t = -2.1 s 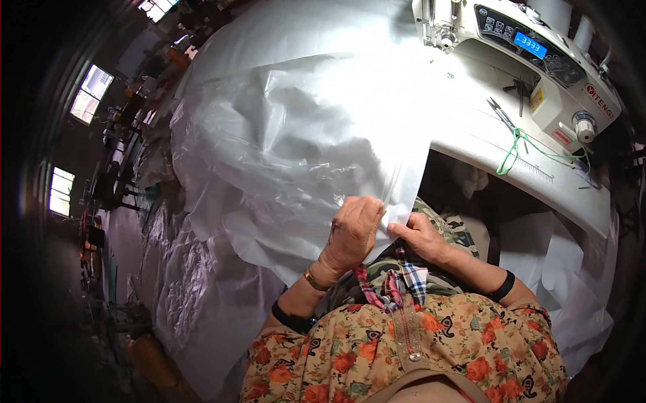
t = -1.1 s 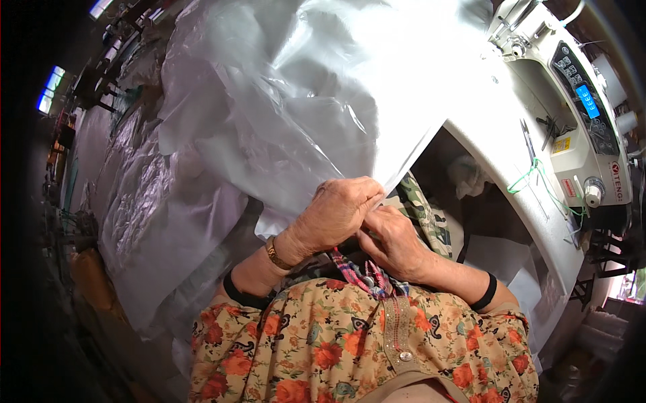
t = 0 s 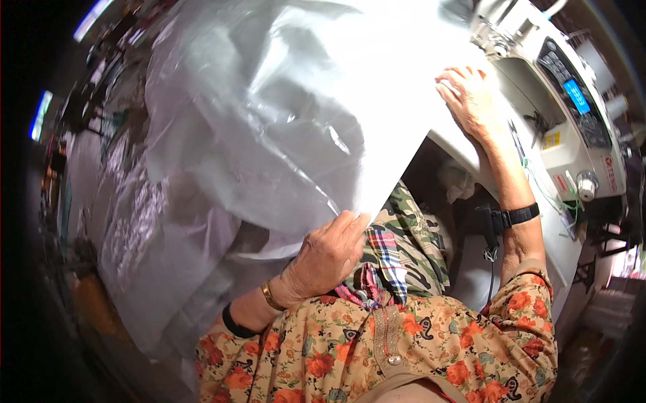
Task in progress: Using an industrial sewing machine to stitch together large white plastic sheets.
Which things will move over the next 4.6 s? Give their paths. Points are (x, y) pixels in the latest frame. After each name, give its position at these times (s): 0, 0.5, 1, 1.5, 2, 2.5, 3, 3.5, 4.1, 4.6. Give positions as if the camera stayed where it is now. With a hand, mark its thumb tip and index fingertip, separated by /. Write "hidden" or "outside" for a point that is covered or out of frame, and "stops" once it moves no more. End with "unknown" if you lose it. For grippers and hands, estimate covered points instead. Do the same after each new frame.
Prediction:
large translucent white plastic sheeting: (293, 116) (318, 78) (319, 59) (312, 63) (303, 77) (293, 76) (294, 77) (298, 88) (297, 87) (311, 80)
left hand: (357, 241)/(370, 214) (363, 209)/(371, 199) (399, 141)/(400, 137) (431, 86)/(431, 85) (329, 202)/(320, 168) (328, 185)/(330, 166) (334, 187)/(338, 184) (387, 240)/(380, 236) (333, 135)/(335, 112) (300, 103)/(293, 114)
right hand: (443, 89)/(443, 81) (433, 97)/(438, 78) (422, 103)/(438, 64) (443, 90)/(435, 61) (460, 85)/(461, 70) (386, 180)/(405, 153) (379, 175)/(399, 151) (389, 189)/(373, 182) (389, 227)/(381, 213) (418, 203)/(434, 180)

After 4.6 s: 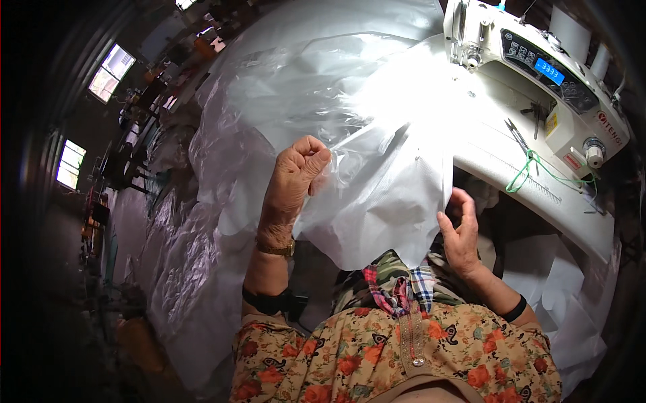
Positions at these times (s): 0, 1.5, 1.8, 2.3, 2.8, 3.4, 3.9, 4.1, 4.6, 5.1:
large translucent white plastic sheeting: (333, 131) (343, 166) (342, 171) (348, 175) (351, 175) (333, 178) (331, 179) (333, 175) (328, 175) (325, 172)
left hand: (328, 150)/(325, 159) (387, 266)/(391, 256) (394, 279)/(398, 271) (400, 289)/(407, 276) (402, 290)/(407, 266) (337, 292)/(334, 277) (364, 265)/(407, 256) (394, 266)/(397, 253) (396, 268)/(397, 252) (382, 319)/(399, 310)
right hand: (440, 214)/(451, 191) (437, 235)/(443, 221) (415, 260)/(408, 261) (417, 275)/(403, 276) (419, 268)/(413, 282) (391, 268)/(381, 279) (392, 276)/(397, 286) (399, 276)/(412, 284) (405, 270)/(416, 272) (398, 250)/(384, 254)

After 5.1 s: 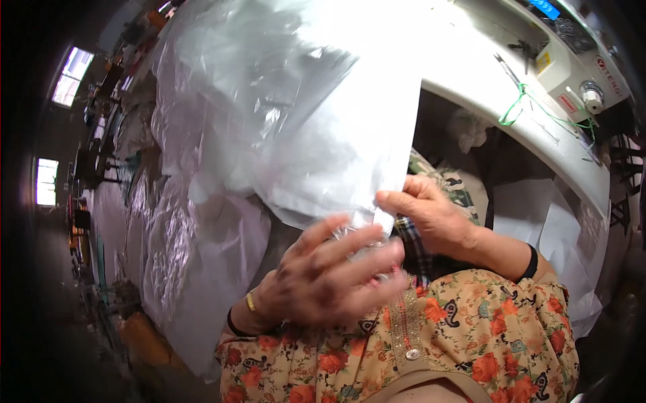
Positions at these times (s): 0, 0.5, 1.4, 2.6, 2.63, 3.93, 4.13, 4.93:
large translucent white plastic sheeting: (288, 106) (303, 52) (312, 18) (308, 9) (308, 8) (300, 15) (304, 20) (300, 15)
left hand: (371, 278)/(391, 266) (367, 229)/(375, 222) (373, 153)/(376, 152) (418, 33)/(412, 34) (417, 33)/(412, 34) (422, 28)/(413, 28) (421, 28)/(412, 27) (415, 31)/(414, 33)
right hand: (383, 192)/(366, 199) (393, 133)/(410, 141) (410, 65)/(420, 35) (427, 35)/(425, 32) (428, 34)/(426, 32) (429, 33)/(434, 35) (430, 33)/(434, 32) (437, 38)/(436, 36)

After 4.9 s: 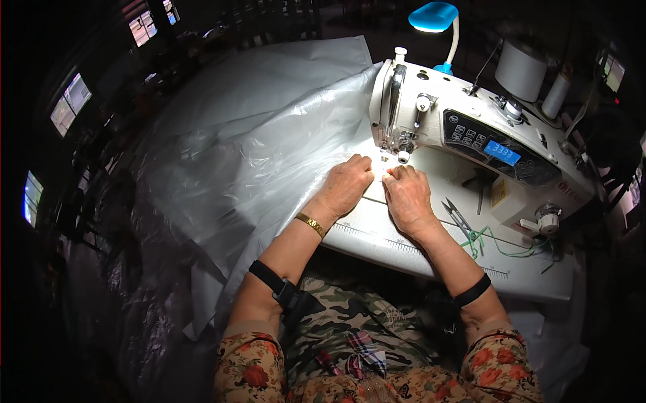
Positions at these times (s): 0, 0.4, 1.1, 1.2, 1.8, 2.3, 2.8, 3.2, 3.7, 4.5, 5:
large translucent white plastic sheeting: (257, 166) (260, 163) (264, 156) (258, 149) (270, 164) (262, 165) (240, 153) (245, 184) (246, 217) (236, 228) (229, 246)
left hand: (368, 178)/(366, 180) (368, 172)/(366, 174) (374, 158)/(375, 154) (343, 120)/(346, 110) (238, 136)/(238, 137) (182, 189)/(179, 181) (132, 189)/(130, 182) (146, 186)/(145, 181) (264, 195)/(257, 184) (309, 299)/(306, 298) (319, 319)/(316, 317)
right hand: (389, 186)/(388, 180) (390, 188)/(389, 180) (393, 184)/(393, 174) (395, 186)/(395, 176) (402, 189)/(394, 172) (388, 187)/(393, 176) (328, 281)/(332, 275) (299, 279)/(301, 270) (306, 318)/(299, 315) (313, 332)/(307, 330) (318, 337)/(313, 334)

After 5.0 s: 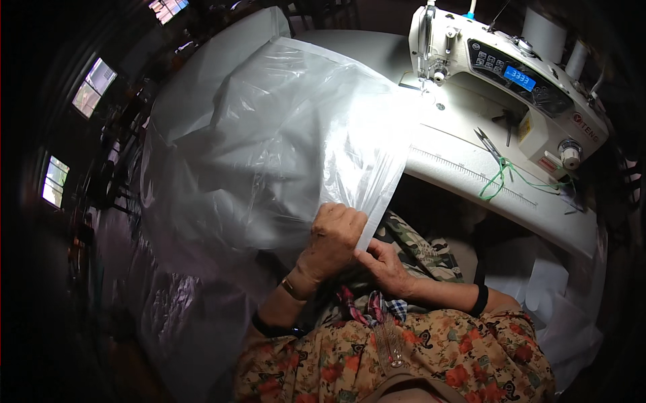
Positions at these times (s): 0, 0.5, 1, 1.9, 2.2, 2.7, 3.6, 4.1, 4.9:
large translucent white plastic sheeting: (278, 156) (279, 153) (269, 155) (298, 151) (294, 141) (296, 120) (295, 127) (290, 145) (289, 162)
left hand: (359, 230)/(356, 227) (368, 233)/(365, 231) (358, 241)/(363, 222) (376, 242)/(381, 227) (373, 238)/(379, 226) (387, 174)/(392, 167) (333, 119)/(328, 108) (328, 122)/(320, 108) (387, 174)/(387, 168)
right hand: (356, 253)/(350, 252) (357, 265)/(355, 255) (419, 127)/(411, 122) (412, 117)/(417, 112) (407, 129)/(416, 120) (398, 136)/(411, 114) (423, 113)/(422, 108) (354, 204)/(353, 203) (385, 218)/(384, 219)

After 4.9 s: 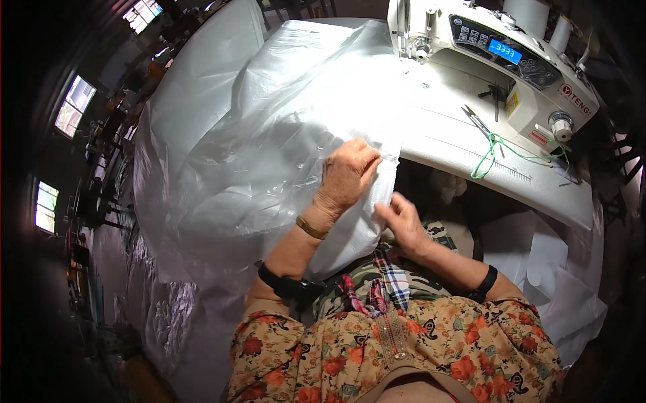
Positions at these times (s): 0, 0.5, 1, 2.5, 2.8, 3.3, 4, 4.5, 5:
large translucent white plastic sheeting: (273, 156) (277, 148) (276, 146) (260, 162) (267, 173) (262, 179) (269, 166) (269, 180) (269, 188)
left hand: (374, 158)/(374, 152) (381, 165)/(375, 168) (373, 160)/(370, 162) (256, 195)/(252, 207) (275, 220)/(269, 211) (352, 220)/(340, 205) (340, 230)/(337, 229) (366, 245)/(369, 244) (357, 240)/(354, 239)
right hand: (377, 204)/(376, 205) (389, 174)/(389, 170) (386, 156)/(387, 153) (316, 217)/(310, 223) (316, 271)/(316, 277) (352, 272)/(348, 267) (370, 231)/(370, 224) (369, 256)/(357, 245) (371, 258)/(361, 248)

